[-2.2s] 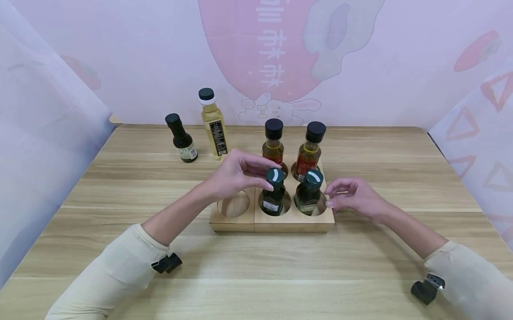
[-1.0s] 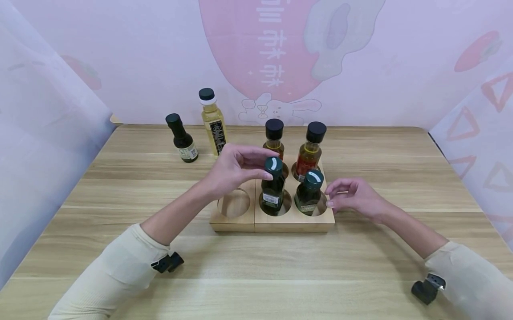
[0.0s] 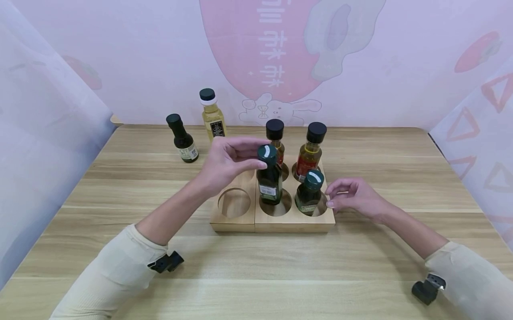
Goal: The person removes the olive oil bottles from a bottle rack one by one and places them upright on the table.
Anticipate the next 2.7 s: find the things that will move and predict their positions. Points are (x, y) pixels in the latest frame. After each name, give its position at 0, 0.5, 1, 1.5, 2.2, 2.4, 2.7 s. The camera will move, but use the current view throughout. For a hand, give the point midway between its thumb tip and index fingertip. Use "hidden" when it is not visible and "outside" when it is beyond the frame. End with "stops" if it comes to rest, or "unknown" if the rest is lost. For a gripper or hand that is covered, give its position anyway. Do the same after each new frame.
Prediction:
small dark green olive oil bottle: (269, 176) (264, 169) (256, 160) (252, 153) (250, 146) (249, 144) (249, 142)
left hand: (259, 155) (253, 146) (246, 136) (241, 129) (239, 121) (237, 120) (237, 118)

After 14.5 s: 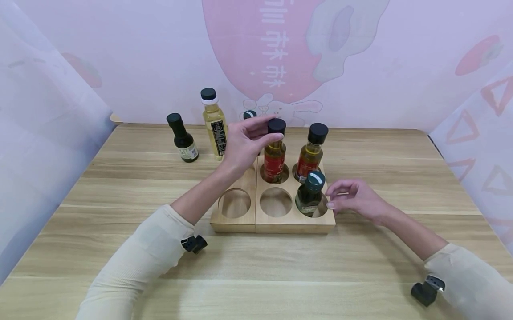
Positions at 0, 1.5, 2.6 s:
red-label olive oil bottle with black cap: (275, 152) (276, 148) (278, 125)
left hand: (270, 126) (271, 119) (272, 94)

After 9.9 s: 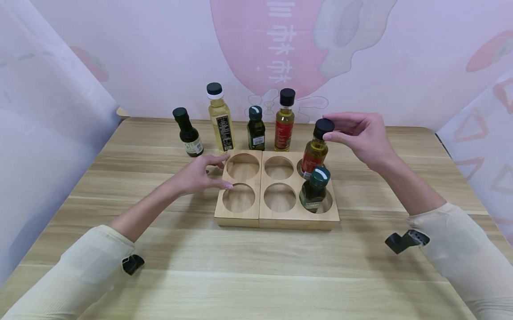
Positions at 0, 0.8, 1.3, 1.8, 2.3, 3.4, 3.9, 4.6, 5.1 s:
red-label olive oil bottle with black cap: (317, 149) (321, 139) (325, 126) (329, 113) (323, 115) (317, 123) stops
right hand: (312, 128) (322, 111) (330, 94) (334, 80) (323, 85) (314, 98) (328, 101) (321, 140) (306, 175)

